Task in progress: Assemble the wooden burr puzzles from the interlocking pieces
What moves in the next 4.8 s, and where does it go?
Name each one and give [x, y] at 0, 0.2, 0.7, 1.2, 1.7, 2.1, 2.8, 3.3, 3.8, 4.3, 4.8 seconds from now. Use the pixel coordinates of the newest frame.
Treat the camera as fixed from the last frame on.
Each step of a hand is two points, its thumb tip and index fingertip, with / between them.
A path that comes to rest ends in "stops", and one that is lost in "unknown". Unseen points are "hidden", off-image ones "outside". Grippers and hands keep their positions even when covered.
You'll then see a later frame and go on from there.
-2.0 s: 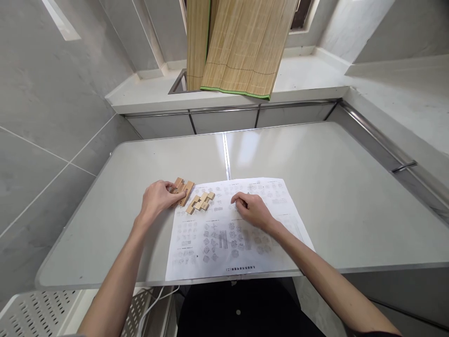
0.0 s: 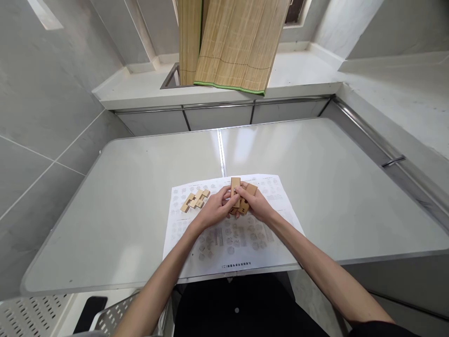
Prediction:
dark wooden slat with side notch: [248, 198] [247, 196] [250, 198] [253, 198] [250, 199] [251, 200] [250, 206] [247, 211] [247, 210] [245, 210] [240, 215]
dark slotted wooden slat: hidden hidden [242, 190] [247, 194] [238, 190] [239, 189] [240, 201] [236, 208] [238, 209] [242, 207] hidden
dark slotted wooden slat: [236, 189] [234, 187] [226, 186] [222, 186] [223, 199] [229, 209] [226, 217] [223, 220] [227, 219] [240, 215] [248, 214]
left hand: [240, 195]/[241, 189] [236, 193]/[239, 184] [226, 187]/[232, 186] [225, 186]/[228, 188] [222, 185]/[225, 207] [234, 197]/[228, 211] [236, 205]/[220, 216] [234, 210]/[214, 219] [234, 211]/[215, 216] [241, 211]/[223, 208] [248, 209]/[235, 205]
right hand: [235, 187]/[233, 190] [235, 188]/[232, 189] [238, 184]/[234, 186] [245, 178]/[242, 185] [245, 176]/[244, 186] [248, 174]/[242, 184] [243, 179]/[242, 179] [242, 178]/[241, 182] [240, 179]/[239, 183] [238, 181]/[238, 184] [238, 184]/[238, 185]

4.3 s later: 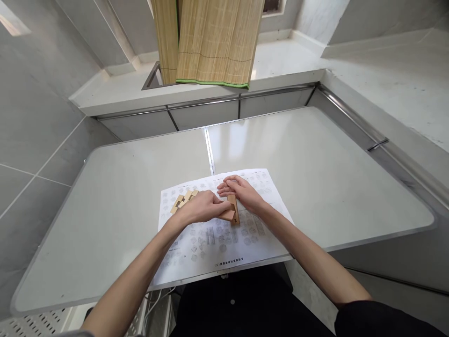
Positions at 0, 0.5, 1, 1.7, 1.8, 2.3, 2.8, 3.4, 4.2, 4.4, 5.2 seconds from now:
dark wooden slat with side notch: [234, 209] [229, 213] [228, 212] [223, 188] [223, 192] [216, 197] [219, 200] [219, 205] [217, 203] [213, 199] [211, 199]
dark slotted wooden slat: [229, 206] hidden hidden [215, 199] [214, 204] [213, 208] [212, 211] [213, 213] [211, 211] [209, 206] [208, 206]
dark slotted wooden slat: [227, 214] [234, 213] [229, 214] [207, 225] [208, 230] [208, 235] [206, 237] [206, 240] [206, 237] stops
left hand: [228, 210]/[209, 210] [234, 208]/[220, 206] [233, 211]/[221, 206] [212, 209]/[206, 226] [212, 212]/[205, 228] [211, 216]/[206, 231] [210, 217]/[202, 233] [210, 220]/[203, 236] [210, 217]/[208, 233] [207, 213]/[202, 230] [209, 214]/[203, 232]
right hand: [225, 180]/[226, 183] [225, 183]/[225, 184] [225, 183]/[226, 184] [227, 179]/[212, 178] [224, 184]/[209, 180] [218, 194]/[204, 190] [218, 199]/[206, 202] [219, 204]/[205, 205] [216, 202]/[205, 207] [215, 200]/[211, 211] [215, 205]/[225, 210]

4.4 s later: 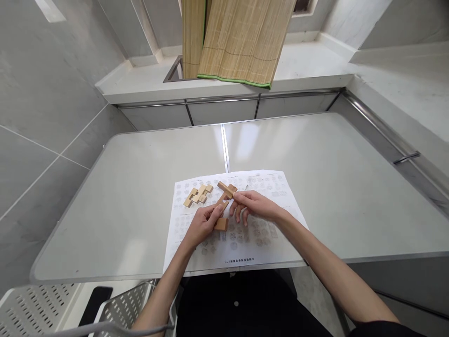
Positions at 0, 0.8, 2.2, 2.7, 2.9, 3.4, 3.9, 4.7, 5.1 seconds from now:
dark wooden slat with side notch: [229, 193] [226, 193] [226, 195] [226, 196] [226, 196] [225, 195] [225, 193] [212, 184] [204, 183]
dark slotted wooden slat: [224, 199] [223, 200] [224, 200] [224, 199] [224, 199] [225, 199] [223, 197] [210, 189] [204, 187]
dark slotted wooden slat: [220, 224] [222, 227] [221, 228] [222, 228] [222, 228] [223, 229] [222, 224] [223, 205] [236, 191]
left hand: [223, 206]/[215, 222] [224, 207]/[216, 224] [224, 209]/[216, 225] [224, 208]/[216, 224] [224, 208]/[217, 224] [225, 209]/[216, 225] [222, 205]/[218, 223] [212, 198]/[219, 206] [202, 195]/[215, 202]
right hand: [232, 194]/[226, 205] [231, 199]/[238, 206] [230, 200]/[238, 208] [231, 200]/[241, 208] [231, 200]/[241, 208] [231, 201]/[239, 208] [231, 199]/[233, 199] [231, 200]/[228, 199] [242, 183]/[238, 180]

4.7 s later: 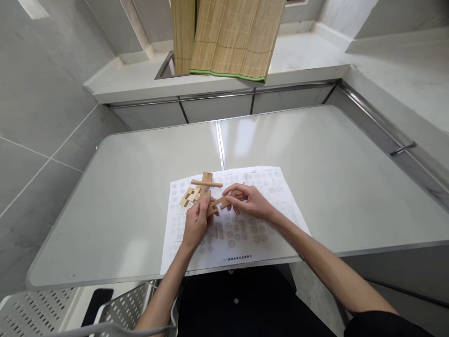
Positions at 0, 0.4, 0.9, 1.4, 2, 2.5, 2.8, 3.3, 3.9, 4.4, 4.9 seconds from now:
dark wooden slat with side notch: [207, 183] [199, 182] [203, 183] [215, 189] [216, 197] [219, 202] [218, 202] [215, 200] [215, 200] [216, 209] [235, 199]
dark slotted wooden slat: [206, 188] [199, 187] [202, 188] [214, 192] [218, 201] [221, 206] [220, 206] [218, 206] [220, 208] [221, 211] [235, 199]
dark slotted wooden slat: [219, 204] [231, 189] [242, 186] [236, 186] [232, 195] [237, 199] [235, 200] [230, 200] [226, 200] [227, 207] [239, 199]
left hand: [207, 197]/[215, 205] [197, 195]/[211, 201] [197, 196]/[209, 205] [209, 198]/[218, 212] [220, 211]/[222, 230] [219, 217]/[217, 236] [219, 218]/[218, 236] [215, 216]/[213, 235] [219, 219]/[219, 237] [219, 225]/[218, 241] [206, 216]/[205, 232]
right hand: [227, 199]/[223, 197] [237, 181]/[233, 178] [240, 175]/[236, 184] [235, 185]/[225, 186] [232, 195]/[223, 199] [235, 199]/[226, 204] [234, 203]/[227, 204] [232, 199]/[221, 198] [223, 206]/[224, 203] [224, 209]/[227, 212] [239, 204]/[237, 211]

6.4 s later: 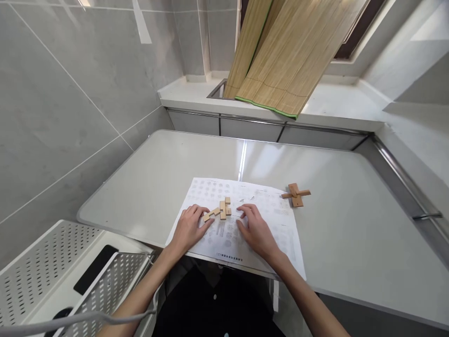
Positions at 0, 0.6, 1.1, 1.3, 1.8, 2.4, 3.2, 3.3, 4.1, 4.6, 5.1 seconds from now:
pale notched wooden block: [211, 214] [206, 212] [206, 212] [205, 213] [205, 216] [207, 216] [207, 225] [207, 224] [202, 218] [205, 220] [210, 227]
pale notched wooden block: [222, 210] [222, 210] [222, 210] [222, 210] [222, 210] [222, 210] [222, 210] [222, 210] [222, 209] [225, 221] [216, 228]
pale notched wooden block: [228, 206] [227, 210] [232, 207] [236, 206] [199, 219] [204, 213] [199, 219] [199, 219] [193, 216] [197, 216] [200, 221]
left hand: [214, 219]/[209, 214] [201, 217]/[209, 214] [195, 220]/[202, 211] [193, 220]/[202, 213] [197, 222]/[205, 211] [202, 224]/[204, 206] [205, 238]/[206, 212] [205, 238]/[205, 213] [199, 226]/[201, 214] [203, 232]/[202, 213] [209, 240]/[207, 216]
right hand: [241, 220]/[238, 212] [226, 220]/[228, 211] [232, 215]/[237, 210] [237, 213]/[244, 206] [203, 223]/[208, 217] [208, 219]/[212, 215] [206, 222]/[207, 218] [206, 222]/[207, 217] [218, 207]/[224, 205] [221, 210]/[222, 212] [213, 229]/[215, 229]

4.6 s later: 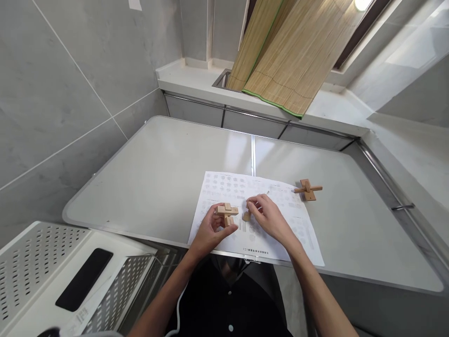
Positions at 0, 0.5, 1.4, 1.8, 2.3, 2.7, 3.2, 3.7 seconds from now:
pale notched wooden block: [228, 214] [235, 221] [237, 229] [231, 230] [235, 229] [240, 228] [235, 227] [243, 223]
pale notched wooden block: [248, 214] [245, 221] [243, 226] [240, 230] [241, 227] [244, 225] [240, 224] [248, 223]
pale notched wooden block: [227, 210] [232, 214] [234, 222] [232, 223] [231, 221] [235, 224] [230, 220] [239, 219]
left hand: [237, 226]/[227, 207] [244, 234]/[234, 209] [238, 228]/[238, 217] [228, 218]/[234, 221] [236, 226]/[239, 218] [247, 246]/[242, 215] [239, 244]/[239, 215] [239, 242]/[238, 210]
right hand: [249, 203]/[246, 205] [249, 222]/[248, 222] [247, 232]/[245, 227] [241, 234]/[240, 230] [241, 229]/[241, 228] [244, 226]/[244, 225] [243, 224]/[239, 224] [253, 219]/[246, 231]

